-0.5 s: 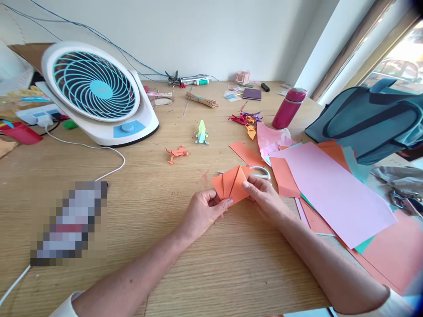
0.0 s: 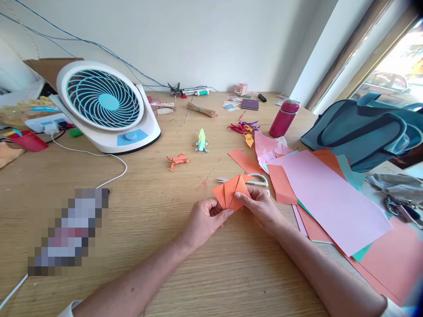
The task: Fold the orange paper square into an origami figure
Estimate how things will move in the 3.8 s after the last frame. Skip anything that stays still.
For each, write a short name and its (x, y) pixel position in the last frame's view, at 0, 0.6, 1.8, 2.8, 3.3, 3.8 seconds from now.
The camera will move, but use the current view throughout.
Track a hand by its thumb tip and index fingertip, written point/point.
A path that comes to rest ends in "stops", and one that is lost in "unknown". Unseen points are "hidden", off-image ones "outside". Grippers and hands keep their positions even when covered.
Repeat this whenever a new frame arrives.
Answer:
partly folded orange origami paper: (232, 193) (231, 203) (226, 217) (216, 203) (222, 224) (225, 212)
left hand: (233, 211)/(228, 216) (223, 196)/(215, 210) (221, 192)/(206, 209) (209, 183)/(199, 199) (221, 195)/(207, 209) (227, 204)/(213, 211)
right hand: (234, 196)/(238, 203) (225, 213)/(235, 216) (220, 222)/(229, 226) (224, 226)/(228, 233) (229, 207)/(228, 213) (230, 199)/(235, 205)

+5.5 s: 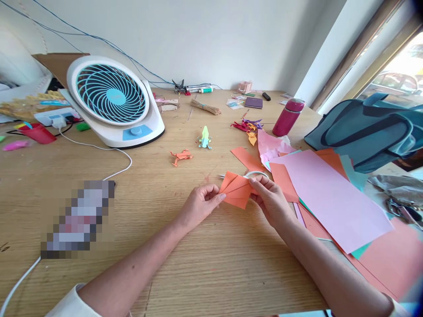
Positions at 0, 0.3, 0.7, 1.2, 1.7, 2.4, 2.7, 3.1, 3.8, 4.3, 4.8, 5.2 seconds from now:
partly folded orange origami paper: (236, 190) (230, 195) (236, 213) (232, 208) (236, 228) (232, 229) (232, 228) (233, 230) (229, 229) stops
left hand: (227, 195)/(218, 203) (213, 191)/(209, 191) (228, 214)/(237, 214) (222, 210)/(229, 210) (233, 245)/(235, 235) (231, 247)/(234, 235) (228, 237)/(233, 237) (225, 242)/(229, 243) (216, 240)/(216, 245) (213, 234)/(210, 244) (211, 235)/(214, 240) (216, 232)/(216, 234)
right hand: (251, 178)/(252, 187) (242, 185)/(243, 185) (245, 200)/(245, 198) (240, 207)/(238, 195) (251, 229)/(245, 224) (248, 241)/(236, 235) (247, 242)/(237, 238) (243, 250)/(237, 250) (238, 243)/(236, 247) (237, 237)/(242, 247) (236, 234)/(242, 241) (237, 233)/(241, 239)

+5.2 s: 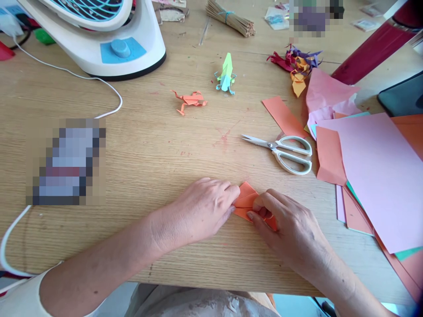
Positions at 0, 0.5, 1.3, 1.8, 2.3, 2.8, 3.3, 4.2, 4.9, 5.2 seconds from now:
partly folded orange origami paper: (246, 201) (246, 201) (244, 203) (244, 202) (246, 202) (247, 202) (250, 203) (252, 202) (253, 199) (256, 200)
left hand: (230, 204)/(229, 206) (227, 201)/(230, 206) (211, 214)/(227, 206) (209, 217)/(229, 206) (206, 215)/(233, 205) (225, 252)/(240, 207) (227, 256)/(246, 213) (231, 264)/(250, 217) (244, 274)/(259, 217) (251, 272)/(262, 220)
right hand: (256, 211)/(261, 219) (262, 209)/(257, 213) (262, 208)/(257, 215) (262, 207)/(257, 214) (263, 207)/(258, 214) (263, 207)/(258, 214) (269, 211)/(262, 219) (278, 239)/(260, 224) (284, 224)/(267, 210) (290, 223)/(271, 212)

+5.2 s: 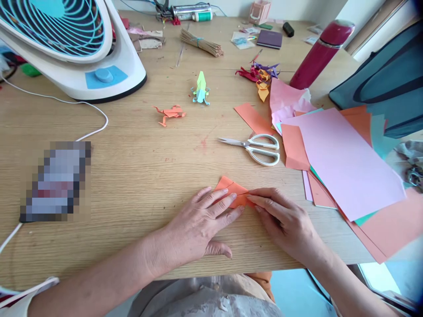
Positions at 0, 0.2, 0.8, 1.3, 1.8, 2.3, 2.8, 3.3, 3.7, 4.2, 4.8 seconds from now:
partly folded orange origami paper: (234, 192) (237, 193) (244, 198) (233, 177) (235, 130) (221, 155) (217, 169) (220, 173) (220, 170) (218, 164) (211, 156)
left hand: (235, 256)/(242, 209) (236, 252)/(242, 210) (240, 206)/(240, 200) (254, 183)/(242, 172) unknown
right hand: (263, 207)/(246, 200) (268, 197)/(255, 190) (259, 195)/(250, 190) (255, 186)/(249, 179) (238, 139)/(235, 155) (231, 153)/(231, 167) (225, 166)/(231, 176) (226, 164)/(232, 177) (226, 164)/(233, 178) (226, 165)/(236, 178) (227, 168)/(239, 181)

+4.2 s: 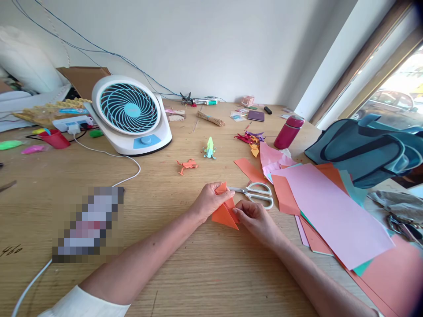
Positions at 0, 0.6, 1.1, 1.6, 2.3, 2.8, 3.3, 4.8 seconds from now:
partly folded orange origami paper: (225, 208) (221, 201) (230, 207) (232, 202) (232, 200) (241, 193) (240, 192) (243, 183)
left hand: (236, 191)/(227, 196) (233, 184)/(221, 191) (241, 191)/(233, 199) (242, 196)/(236, 198) (238, 190)/(229, 199) (228, 191)/(235, 186) (234, 201)/(236, 202) (238, 198)/(237, 202)
right hand: (232, 209)/(241, 220) (233, 211)/(243, 223) (236, 205)/(245, 218) (237, 203)/(246, 217) (237, 204)/(246, 216) (247, 196)/(253, 211) (250, 196)/(251, 189) (255, 200)/(257, 203)

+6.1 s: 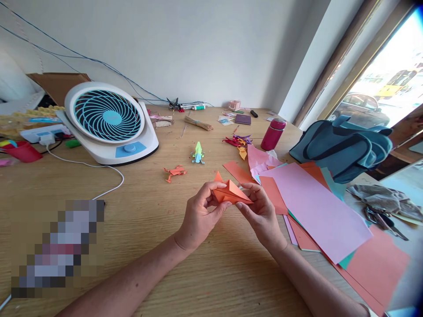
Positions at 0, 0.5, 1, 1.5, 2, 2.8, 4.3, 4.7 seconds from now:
partly folded orange origami paper: (230, 192) (228, 194) (225, 209) (223, 216) (223, 215) (224, 219) (225, 225) (226, 226)
left hand: (229, 203)/(226, 189) (233, 203)/(216, 175) (227, 193)/(225, 197) (235, 225)/(232, 217) (237, 224)/(233, 223) (238, 226)/(230, 227) (240, 231)/(228, 231) (238, 222)/(227, 229)
right hand: (238, 202)/(242, 188) (235, 203)/(239, 191) (230, 213)/(230, 197) (228, 216)/(227, 205) (230, 214)/(233, 215) (231, 210)/(236, 217) (230, 208)/(236, 214) (232, 206)/(238, 214)

